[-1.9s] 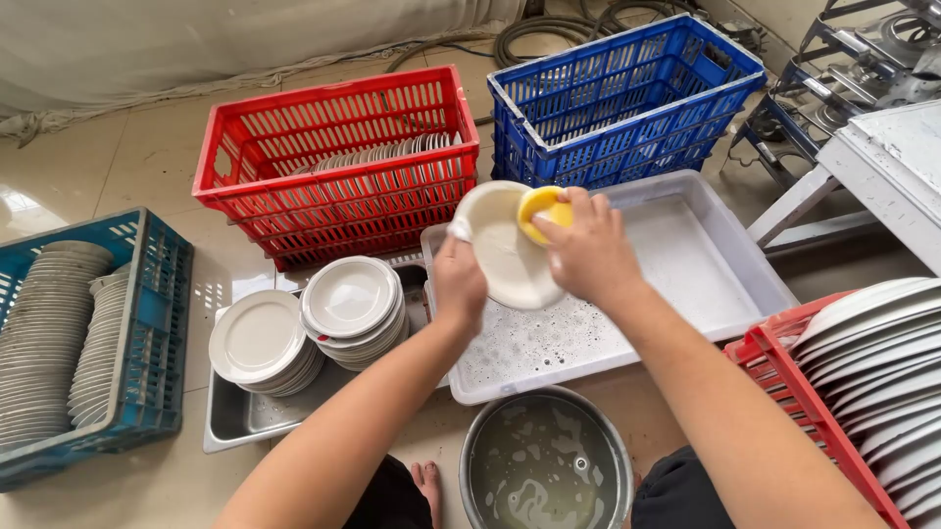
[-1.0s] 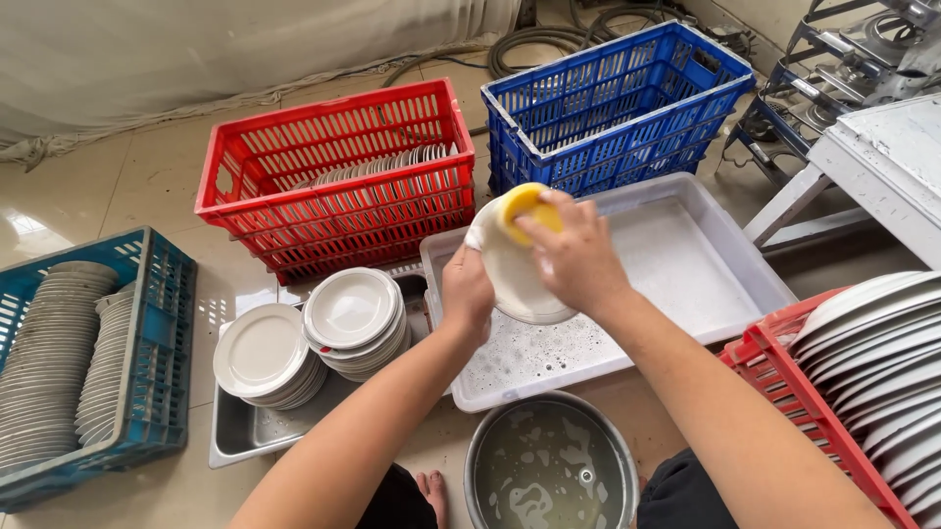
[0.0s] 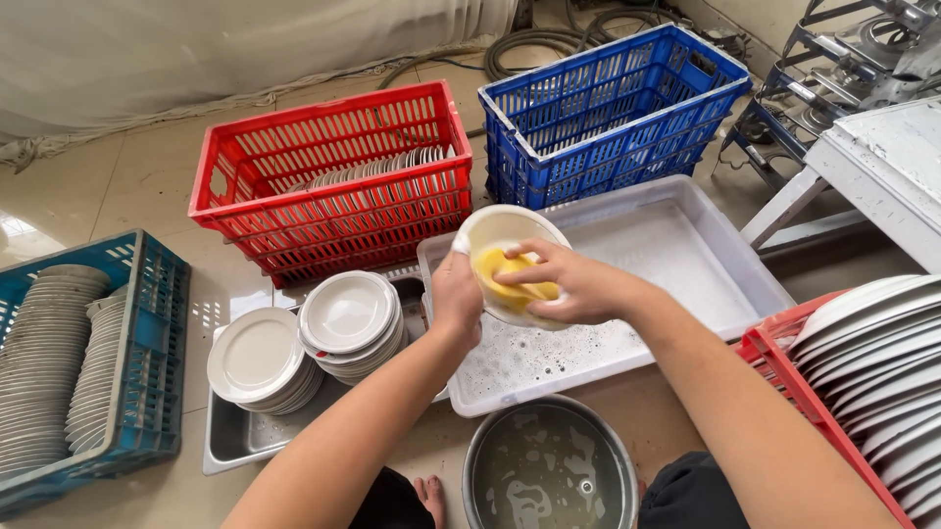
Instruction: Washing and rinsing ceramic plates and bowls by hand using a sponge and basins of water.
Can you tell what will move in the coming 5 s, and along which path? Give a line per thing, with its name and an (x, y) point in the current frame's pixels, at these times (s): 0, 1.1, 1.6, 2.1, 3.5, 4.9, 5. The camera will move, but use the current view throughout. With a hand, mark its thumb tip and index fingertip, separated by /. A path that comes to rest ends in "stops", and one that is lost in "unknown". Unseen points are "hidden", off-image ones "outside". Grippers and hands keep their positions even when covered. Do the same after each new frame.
white shallow ceramic bowl: (515, 264) (523, 273) (476, 254) (464, 260) (544, 450) (527, 453) (532, 456)
yellow sponge: (513, 276) (544, 236) (561, 274) (551, 326) (544, 331) stops
left hand: (456, 241)/(480, 246) (467, 248)/(492, 255) (419, 239)/(443, 238) (412, 242)/(429, 239) (536, 475)/(526, 463) (494, 434)/(494, 452) (492, 438)/(493, 454)
right hand: (536, 306)/(503, 282) (559, 280)/(542, 235) (593, 303)/(561, 271) (565, 351)/(552, 324) (574, 457)/(556, 426) (514, 467)/(524, 466) (510, 479)/(509, 470)

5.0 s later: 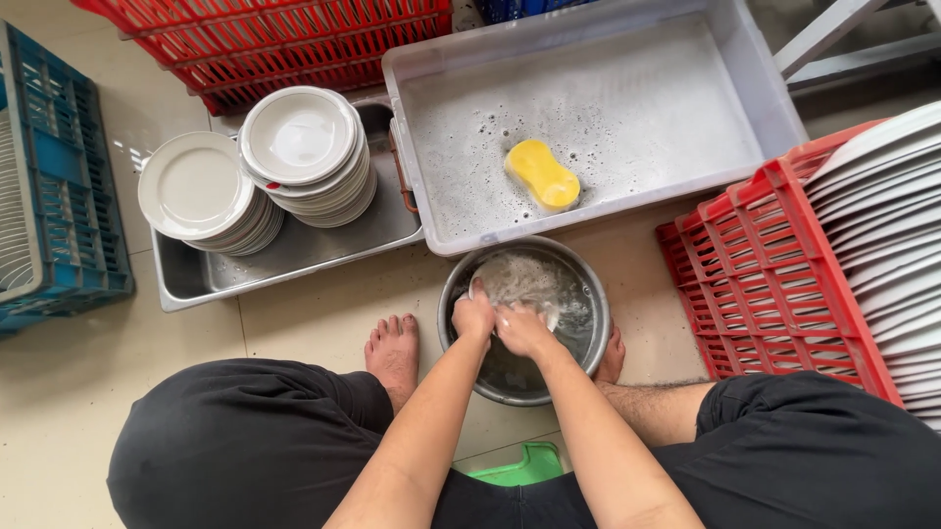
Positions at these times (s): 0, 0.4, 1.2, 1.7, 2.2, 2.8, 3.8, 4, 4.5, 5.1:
white shallow ceramic bowl: (520, 298) (514, 301) (521, 301) (524, 307) (515, 305) (525, 307) (527, 301) (530, 307) (501, 308) (520, 323)
left hand: (480, 280)/(480, 297) (482, 293)/(475, 299) (479, 292)/(480, 302) (494, 289)/(498, 304) (474, 275)/(479, 286) (489, 282)/(492, 296) (483, 276)/(488, 287) (481, 277)/(488, 290) (477, 268)/(501, 290) (485, 291)/(477, 303)
right hand: (496, 319)/(495, 312) (520, 319)/(533, 310) (490, 324)/(497, 326) (513, 320)/(524, 332) (490, 314)/(497, 318) (503, 322)/(510, 327) (511, 311)/(519, 322) (496, 310)/(500, 318) (509, 321)/(503, 324) (547, 283)/(550, 293)

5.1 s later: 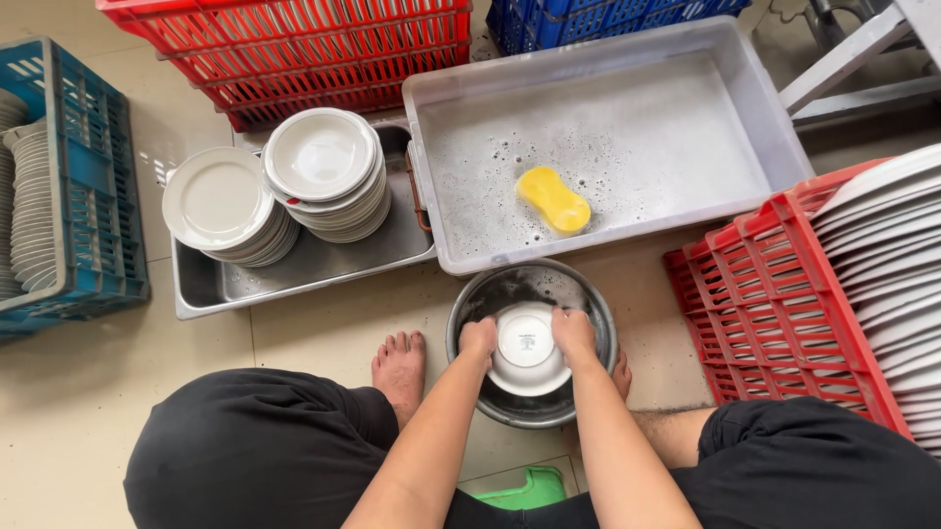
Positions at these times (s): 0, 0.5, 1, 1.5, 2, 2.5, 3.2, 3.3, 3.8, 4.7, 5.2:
white shallow ceramic bowl: (526, 348) (517, 336) (533, 338) (519, 334) (535, 339) (519, 334) (529, 331) (530, 327) (517, 337) (544, 315) (523, 335)
left hand: (493, 316)/(484, 327) (476, 320)/(496, 331) (482, 317)/(489, 320) (482, 308)/(486, 320) (484, 314)/(493, 316) (474, 319)/(482, 322) (474, 311)/(490, 312) (472, 308)/(486, 313) (475, 312)/(489, 320) (487, 303)/(494, 317) (499, 311)/(486, 317)
right hand: (554, 309)/(556, 319) (493, 318)/(521, 312) (498, 341)/(494, 326) (497, 323)/(527, 332) (507, 340)/(501, 334) (500, 323)/(531, 314) (495, 342)/(488, 319) (504, 339)/(507, 314) (493, 313)/(522, 322) (569, 311)/(546, 284) (547, 312)/(563, 313)

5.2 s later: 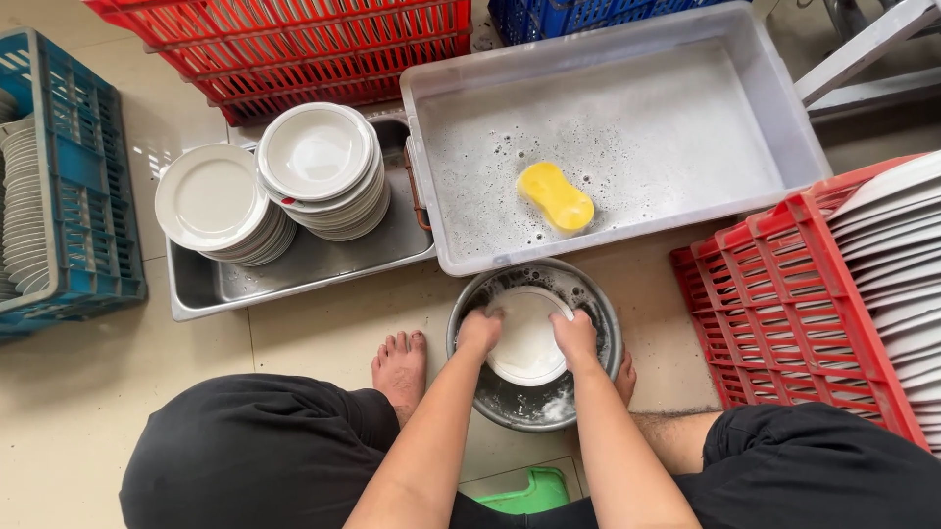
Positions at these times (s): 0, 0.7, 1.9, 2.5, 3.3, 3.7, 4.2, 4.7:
white shallow ceramic bowl: (526, 336) (529, 325) (523, 331) (529, 330) (526, 332) (524, 333) (531, 329) (533, 379)
left hand: (501, 313)/(488, 318) (496, 308)/(500, 320) (472, 315)/(473, 319) (492, 313)/(493, 324) (485, 308)/(486, 319) (495, 313)/(499, 330) (500, 308)/(498, 311) (531, 324)/(524, 335)
right hand: (551, 313)/(567, 313) (504, 340)/(503, 350) (507, 360)/(501, 368) (508, 334)/(520, 344) (516, 349)/(529, 353) (514, 337)/(526, 349) (511, 341)/(500, 335) (550, 350)/(549, 349)

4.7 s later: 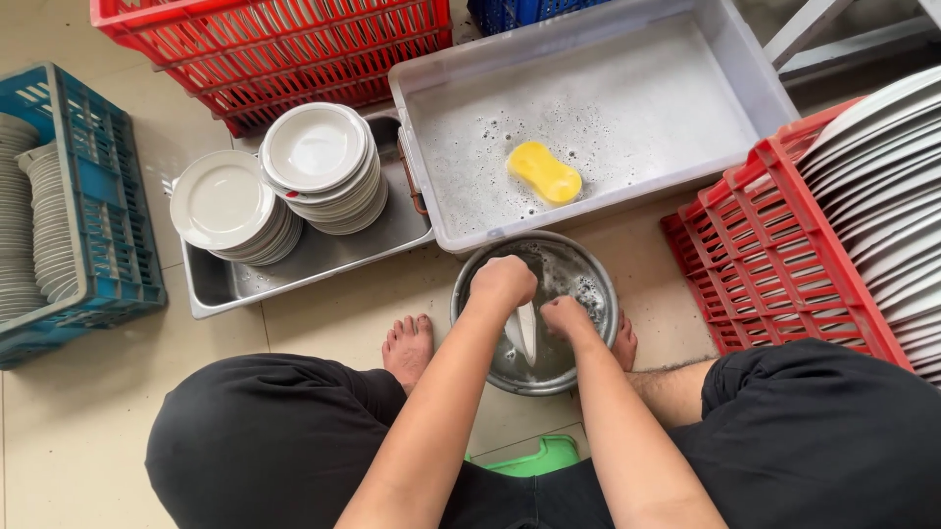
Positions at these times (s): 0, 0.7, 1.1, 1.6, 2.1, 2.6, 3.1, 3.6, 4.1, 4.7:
white shallow ceramic bowl: (522, 323) (522, 326) (531, 302) (475, 182) (311, 90) (299, 120) (296, 129) (306, 138) stops
yellow sponge: (544, 172) (544, 172) (544, 172) (544, 172) (544, 172) (544, 172) (544, 172) (544, 172) (558, 148) (569, 149)
left hand: (520, 278)/(515, 290) (541, 277)/(523, 281) (518, 274)/(513, 247) (403, 164)/(403, 145) (247, 90)/(251, 90) (239, 124)/(248, 130) (242, 131)/(243, 135) (327, 123)/(317, 90) (492, 172)/(479, 158) (508, 147)/(504, 153)
right hand: (545, 312)/(544, 313) (525, 311)/(521, 316) (545, 319)/(550, 320) (518, 187)/(530, 155) (338, 74)/(351, 46) (315, 106)/(328, 71) (318, 121)/(330, 89) (461, 147)/(465, 127) (549, 162)/(553, 129) (558, 150)/(571, 130)

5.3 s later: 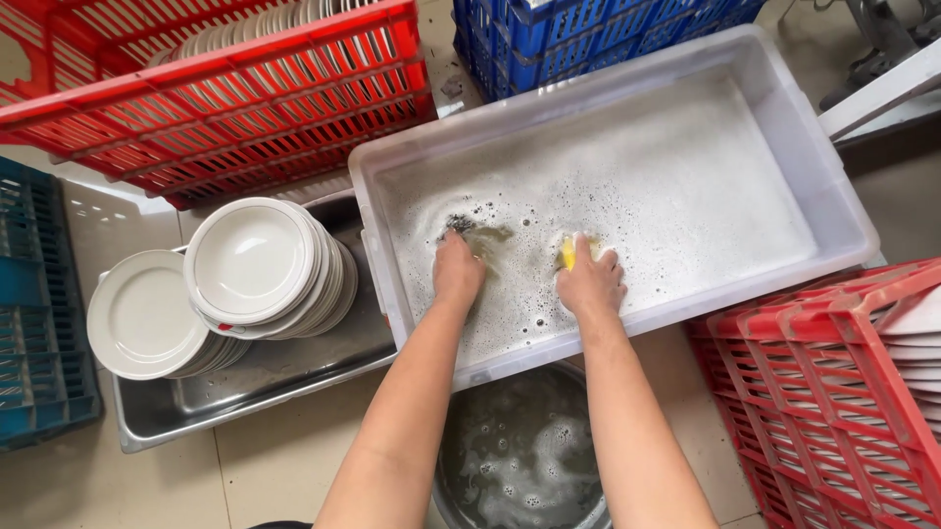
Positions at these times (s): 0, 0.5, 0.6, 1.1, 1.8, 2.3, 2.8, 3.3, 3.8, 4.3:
yellow sponge: (573, 257) (572, 259) (571, 259) (569, 260) (560, 196) (461, 204) (494, 200) (524, 186) (506, 205) (500, 235)
small white ceramic bowl: hidden hidden hidden (476, 251) (458, 256) (455, 242) (478, 269) (475, 273) (458, 255) (452, 255)
left hand: (475, 261)/(461, 246) (460, 264)/(451, 252) (464, 265)/(455, 258) (461, 247)/(451, 239) (415, 276)/(389, 215) (383, 254)/(379, 216) (423, 276)/(425, 242) (405, 278)/(404, 239) (381, 268)/(383, 230) (372, 273)/(370, 229)
right hand: (567, 270)/(581, 241) (565, 272)/(579, 243) (564, 272)/(579, 242) (568, 252)/(597, 228) (552, 229)/(594, 175) (461, 276)/(451, 238) (488, 246)/(478, 226) (529, 247)/(522, 212) (511, 266)/(504, 229) (482, 293)/(472, 248)

